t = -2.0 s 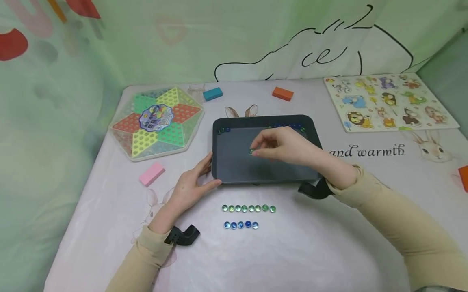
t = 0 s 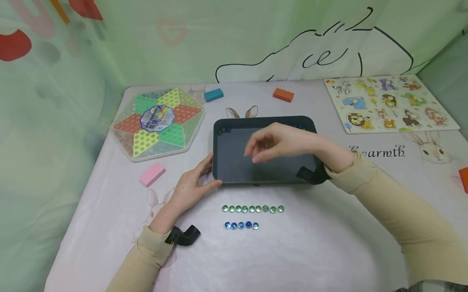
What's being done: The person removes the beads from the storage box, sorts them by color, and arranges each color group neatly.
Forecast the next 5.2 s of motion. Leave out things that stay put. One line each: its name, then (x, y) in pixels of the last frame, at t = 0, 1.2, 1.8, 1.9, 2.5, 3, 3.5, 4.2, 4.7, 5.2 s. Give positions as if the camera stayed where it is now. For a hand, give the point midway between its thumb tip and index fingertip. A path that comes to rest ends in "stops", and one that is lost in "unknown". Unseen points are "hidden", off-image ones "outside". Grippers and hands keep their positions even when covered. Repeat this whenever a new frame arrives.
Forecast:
blue glass bead: (228, 130) (230, 132) (246, 144) (249, 153) (266, 215) (263, 222) stops
right hand: (262, 160) (241, 135) (256, 146) (260, 154) (275, 218) (272, 226) (270, 212) (237, 138) (230, 133) (230, 136)

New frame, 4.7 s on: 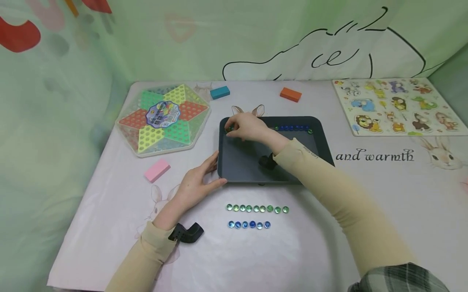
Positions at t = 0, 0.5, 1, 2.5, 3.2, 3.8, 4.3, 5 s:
green glass bead: (227, 132) (227, 134) (228, 135) (295, 208) stops
right hand: (236, 132) (235, 135) (238, 135) (305, 211) (303, 210) (273, 158) (248, 124) (240, 133)

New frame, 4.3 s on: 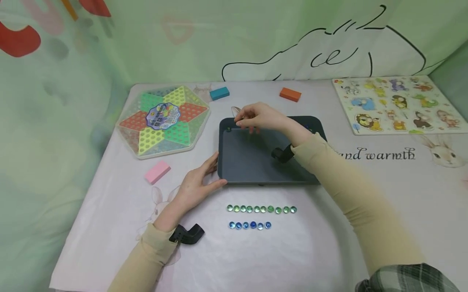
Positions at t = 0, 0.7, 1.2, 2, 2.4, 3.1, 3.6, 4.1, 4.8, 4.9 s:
green glass bead: (229, 129) (229, 133) (230, 135) (263, 153) (288, 185) (303, 209) stops
right hand: (247, 124) (239, 133) (240, 134) (275, 154) (301, 188) (313, 211) (312, 211) (302, 204) (286, 122) (288, 123)

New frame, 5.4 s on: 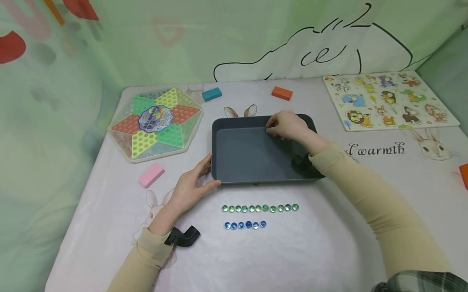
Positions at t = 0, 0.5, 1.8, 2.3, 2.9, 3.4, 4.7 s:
green glass bead: (268, 129) (266, 129) (306, 204) (304, 206) stops
right hand: (278, 130) (276, 128) (315, 206) (314, 209) (314, 210) (305, 168) (292, 109)

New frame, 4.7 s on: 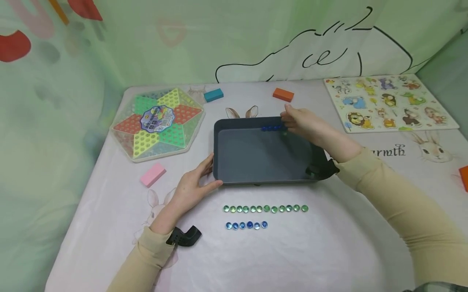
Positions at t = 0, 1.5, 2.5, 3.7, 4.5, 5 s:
blue glass bead: hidden (255, 129) (256, 143) (272, 223) stops
right hand: (293, 111) (268, 128) (265, 145) (281, 225) (254, 162) (235, 161)

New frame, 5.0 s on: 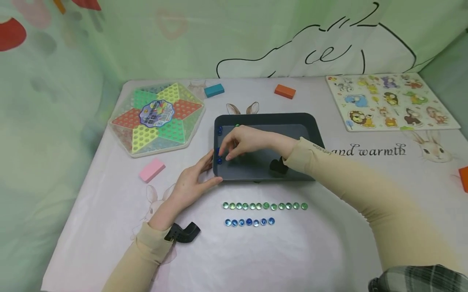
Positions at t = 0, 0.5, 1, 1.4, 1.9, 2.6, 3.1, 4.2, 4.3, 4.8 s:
blue glass bead: (219, 161) (219, 167) (220, 170) (229, 157) (261, 178) (282, 221) stops
right hand: (235, 158) (232, 165) (232, 168) (242, 158) (273, 180) (291, 222) (290, 222) (249, 150) (245, 145) (233, 152)

